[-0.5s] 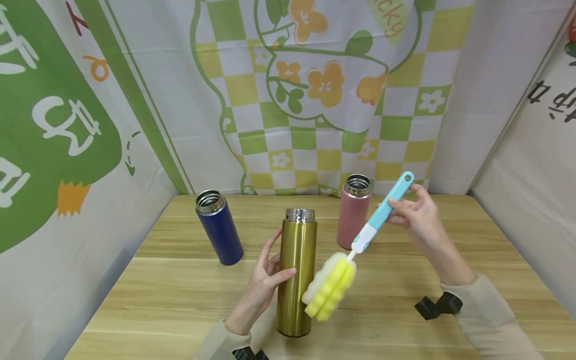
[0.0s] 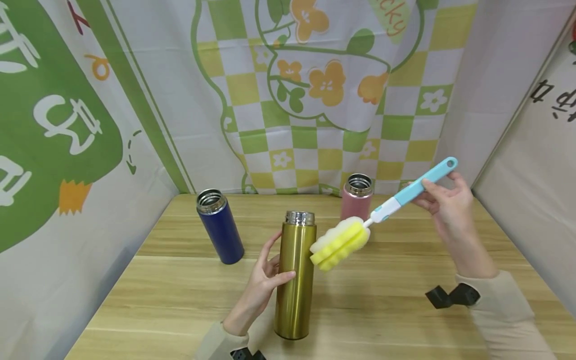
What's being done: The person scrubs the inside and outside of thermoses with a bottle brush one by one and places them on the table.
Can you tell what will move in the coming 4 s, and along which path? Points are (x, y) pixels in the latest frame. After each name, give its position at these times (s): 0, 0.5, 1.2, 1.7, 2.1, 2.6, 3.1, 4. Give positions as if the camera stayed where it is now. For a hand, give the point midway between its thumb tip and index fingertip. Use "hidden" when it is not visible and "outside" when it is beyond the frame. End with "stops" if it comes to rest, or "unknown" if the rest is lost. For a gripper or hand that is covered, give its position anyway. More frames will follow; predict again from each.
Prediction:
gold thermos: (295, 275) (295, 271) (279, 248) (269, 233) (265, 225) stops
yellow sponge bottle brush with blue handle: (383, 211) (396, 197) (394, 218) (388, 230) (380, 236) (374, 235) (358, 242) (368, 247)
left hand: (280, 250) (277, 247) (256, 229) (245, 217) (240, 212) (244, 213) (246, 213) (243, 222)
right hand: (417, 175) (437, 175) (432, 191) (420, 200) (412, 206) (406, 209) (388, 215) (400, 219)

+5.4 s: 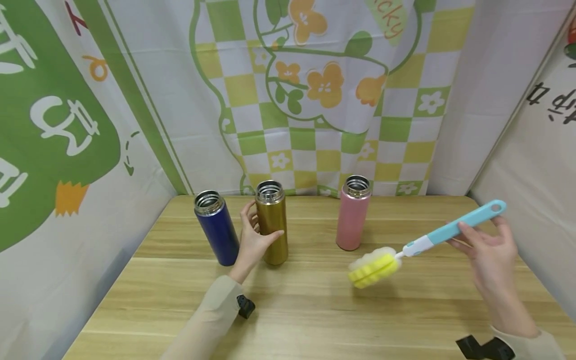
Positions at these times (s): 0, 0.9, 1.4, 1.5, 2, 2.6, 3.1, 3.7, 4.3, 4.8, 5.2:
pink thermos: (353, 213) (353, 213) (353, 213) (353, 213) (353, 213) (353, 213) (353, 213) (353, 215) (340, 240) (330, 259) (324, 269)
yellow sponge bottle brush with blue handle: (426, 242) (430, 244) (433, 245) (435, 244) (450, 244) (460, 244) (462, 244) (459, 243) (456, 236) (450, 227) (438, 212)
left hand: (261, 215) (257, 219) (253, 220) (257, 222) (299, 224) (329, 211) (340, 206) (343, 205) (331, 230) (320, 249) (313, 260)
right hand: (457, 216) (463, 219) (466, 219) (468, 219) (485, 220) (498, 220) (498, 220) (495, 220) (494, 211) (491, 201) (481, 181)

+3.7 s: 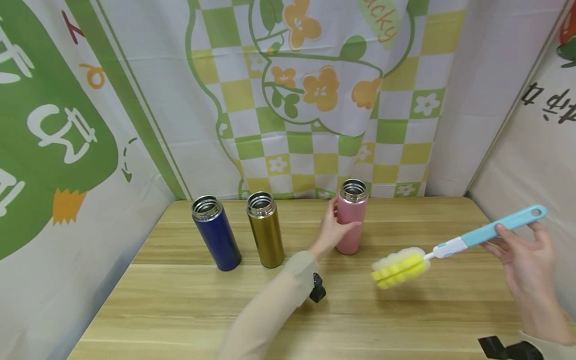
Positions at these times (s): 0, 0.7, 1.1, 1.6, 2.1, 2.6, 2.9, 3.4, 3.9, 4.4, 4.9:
pink thermos: (351, 217) (338, 243) (328, 263) (323, 272) (321, 277) stops
yellow sponge bottle brush with blue handle: (457, 244) (454, 237) (448, 228) (435, 213) (409, 188) (391, 176) (374, 168) (343, 169) (328, 185) (324, 199) (325, 216)
left hand: (341, 208) (329, 232) (319, 252) (312, 263) stops
right hand: (492, 220) (490, 211) (488, 201) (477, 182) (450, 154) (424, 127) (394, 114) (343, 112) (321, 128) (314, 147) (314, 165)

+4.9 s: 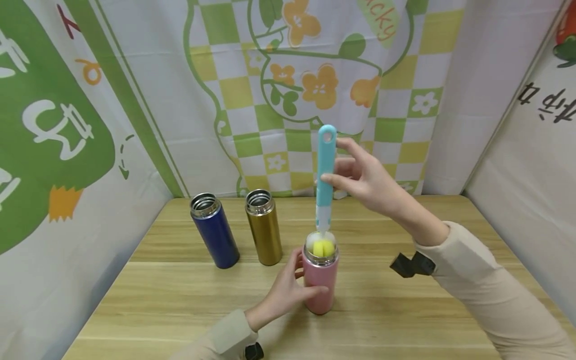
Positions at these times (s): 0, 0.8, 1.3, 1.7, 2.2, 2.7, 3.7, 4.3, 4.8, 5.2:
pink thermos: (320, 276) (320, 274) (313, 264) (310, 259) (306, 268) (307, 271) (307, 272) (317, 267) (312, 268) (306, 269)
yellow sponge bottle brush with blue handle: (324, 214) (324, 243) (334, 234) (345, 233) (355, 241) (371, 239) (376, 237) (346, 250) (352, 247) (366, 242)
left hand: (310, 264) (310, 266) (302, 261) (295, 264) (290, 273) (290, 276) (291, 277) (300, 274) (295, 275) (290, 275)
right hand: (313, 163) (316, 201) (348, 194) (370, 200) (385, 212) (402, 212) (404, 213) (371, 226) (381, 224) (395, 218)

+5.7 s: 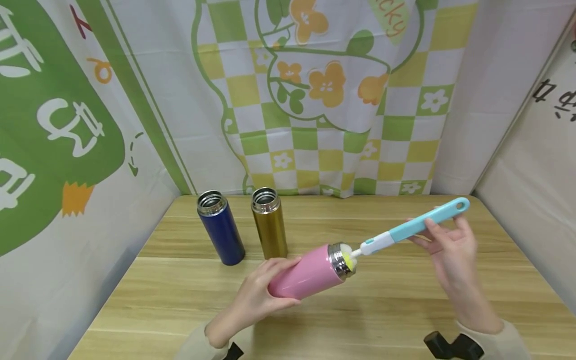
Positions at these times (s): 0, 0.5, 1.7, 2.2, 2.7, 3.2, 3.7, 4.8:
pink thermos: (310, 273) (306, 276) (317, 267) (315, 269) (311, 270) (308, 272) (310, 269) (317, 259)
yellow sponge bottle brush with blue handle: (388, 238) (393, 237) (351, 251) (361, 249) (381, 241) (395, 238) (392, 235) (362, 238)
left hand: (292, 279) (290, 281) (299, 275) (298, 276) (294, 276) (291, 278) (293, 276) (302, 264)
right hand: (419, 215) (424, 213) (376, 231) (387, 226) (411, 219) (425, 216) (422, 215) (384, 219)

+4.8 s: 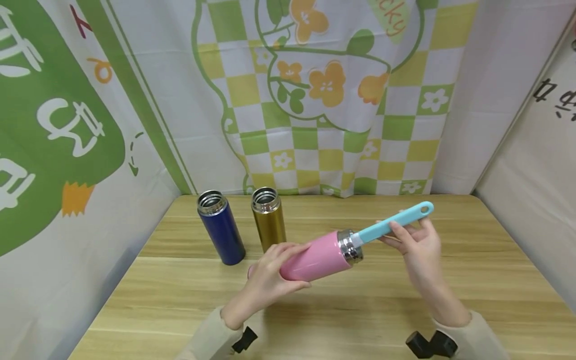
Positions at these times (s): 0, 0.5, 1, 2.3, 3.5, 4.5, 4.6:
pink thermos: (317, 258) (310, 256) (304, 260) (300, 260) (295, 262) stops
yellow sponge bottle brush with blue handle: (362, 237) (379, 227) (389, 227) (400, 225) (408, 222) (417, 209) (412, 209)
left hand: (302, 264) (295, 263) (289, 267) (285, 265) (282, 266) (276, 268) (277, 268)
right hand: (384, 218) (406, 208) (417, 206) (430, 205) (440, 205) (450, 194) (444, 193)

